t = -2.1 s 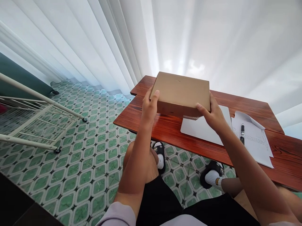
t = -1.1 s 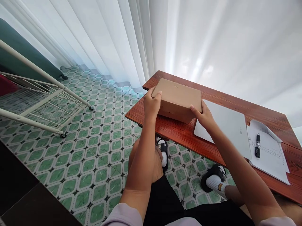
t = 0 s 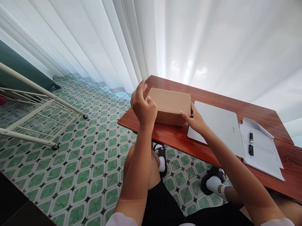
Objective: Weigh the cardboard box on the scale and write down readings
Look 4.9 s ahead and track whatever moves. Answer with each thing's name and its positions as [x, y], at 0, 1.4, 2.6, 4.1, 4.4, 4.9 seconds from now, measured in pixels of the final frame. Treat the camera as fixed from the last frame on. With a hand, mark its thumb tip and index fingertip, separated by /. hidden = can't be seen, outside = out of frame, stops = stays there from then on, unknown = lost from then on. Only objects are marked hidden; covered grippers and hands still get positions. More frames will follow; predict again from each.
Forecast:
black pen: [251, 144] [251, 144] [251, 144] outside outside [296, 155]
left hand: [150, 99]/[146, 81] [220, 143]/[232, 140] [280, 200]/[292, 205] [268, 189]/[281, 195] [270, 190]/[281, 195] [270, 189]/[286, 196]
right hand: [180, 112]/[188, 99] [230, 139]/[228, 145] [257, 145]/[244, 135] [297, 139]/[280, 142] [279, 139]/[277, 144] [267, 140]/[270, 148]

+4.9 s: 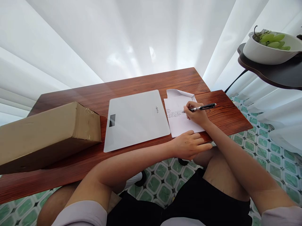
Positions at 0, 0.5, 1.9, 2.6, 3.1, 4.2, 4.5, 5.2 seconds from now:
left hand: [198, 149]/[208, 147] [198, 146]/[206, 143] [198, 144]/[201, 141] [198, 144]/[201, 140] [198, 144]/[200, 140] [198, 144]/[199, 140] [196, 144]/[196, 141] [172, 135]/[171, 136]
right hand: [182, 106]/[188, 112] [181, 109]/[186, 114] [181, 109]/[186, 114] [181, 110]/[187, 114] [190, 99]/[192, 102] [192, 96]/[190, 99] [173, 99]/[176, 106] [166, 101]/[167, 108]

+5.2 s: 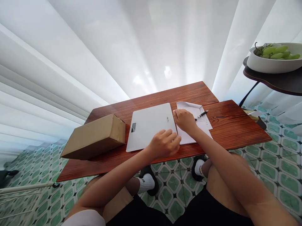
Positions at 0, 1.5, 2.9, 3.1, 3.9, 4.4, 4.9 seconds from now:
brown cardboard box: [96, 137] [96, 137] [96, 137] [95, 137] [97, 124] [116, 114] [136, 111]
left hand: [178, 140]/[177, 141] [65, 146]/[63, 139] [68, 147]/[75, 142] [67, 147]/[73, 142] [68, 140]/[71, 130] [90, 132]/[88, 120] [109, 128]/[110, 115]
right hand: [175, 112]/[176, 117] [135, 123]/[138, 121] [104, 133]/[108, 128] [104, 133]/[108, 128] [110, 122]/[115, 113] [136, 114]/[138, 101] [163, 114]/[161, 102]

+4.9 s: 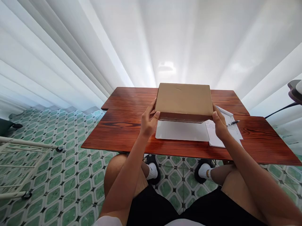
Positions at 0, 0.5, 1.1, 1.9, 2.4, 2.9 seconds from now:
brown cardboard box: [184, 102] [191, 106] [191, 111] stops
left hand: [160, 111]/[158, 98] [168, 115]/[165, 103] [169, 118]/[166, 107] [169, 119]/[165, 108] [144, 110]/[151, 108] [173, 145]/[174, 152]
right hand: [213, 112]/[210, 100] [219, 113]/[213, 104] [221, 115]/[210, 107] [217, 117]/[213, 106] [231, 113]/[225, 114] [194, 151]/[197, 154]

